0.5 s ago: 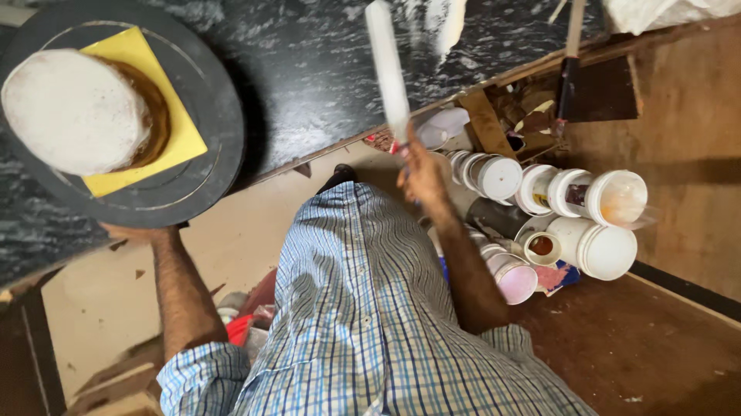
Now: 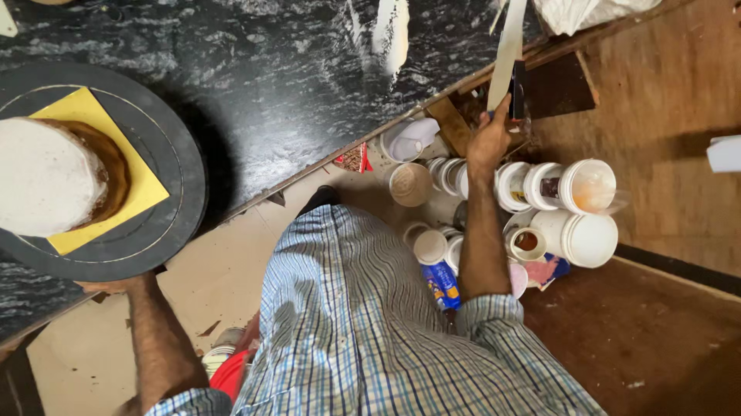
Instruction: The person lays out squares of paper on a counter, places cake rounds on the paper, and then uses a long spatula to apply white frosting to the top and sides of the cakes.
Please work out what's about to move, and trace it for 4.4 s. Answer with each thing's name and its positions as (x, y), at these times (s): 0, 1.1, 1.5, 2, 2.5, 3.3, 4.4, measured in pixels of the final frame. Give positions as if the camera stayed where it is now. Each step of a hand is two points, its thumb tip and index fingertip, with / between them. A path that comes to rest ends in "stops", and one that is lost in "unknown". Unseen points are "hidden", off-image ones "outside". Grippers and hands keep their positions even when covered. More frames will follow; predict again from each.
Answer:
long spatula with blue handle: (502, 72) (316, 83) (400, 58) outside (446, 4) (482, 76) (241, 172)
round dark cake turntable: (87, 171) (87, 171) (87, 171) (87, 171) (87, 171) (70, 167) (30, 239)
yellow paper square: (122, 179) (122, 179) (122, 179) (122, 179) (122, 179) (114, 169) (54, 215)
round cake with white frosting: (52, 176) (52, 176) (52, 176) (52, 176) (52, 176) (31, 165) hidden
right hand: (486, 113)/(511, 93) (369, 133)/(368, 106) (444, 133)/(443, 108) outside (457, 68)/(454, 40) (465, 118)/(463, 113) (300, 188)/(301, 173)

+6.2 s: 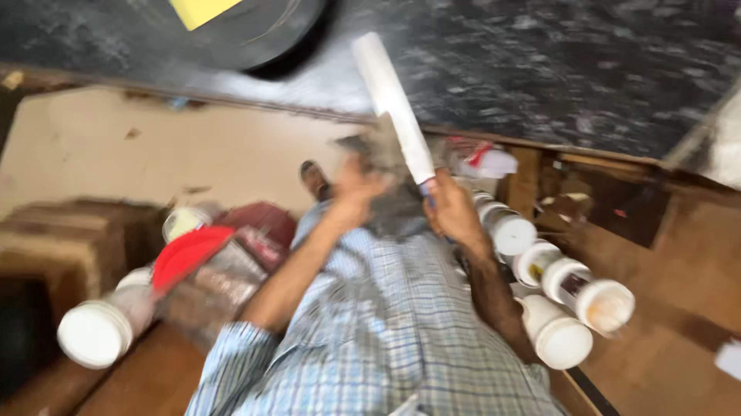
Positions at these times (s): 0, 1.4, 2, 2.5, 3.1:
long spatula with blue handle: (401, 121) (270, 186) (352, 58) (346, 59) (346, 59)
grey-beige wiping cloth: (384, 173) (205, 140) (280, 180) (322, 147) (455, 175)
left hand: (385, 181)/(365, 152) (176, 124)/(192, 126) (253, 173)/(265, 160) (309, 150)/(342, 150) (451, 192)/(440, 156)
right hand: (442, 179)/(435, 184) (327, 215)/(339, 208) (365, 103)/(370, 74) (348, 200)/(359, 169) (443, 174)/(473, 164)

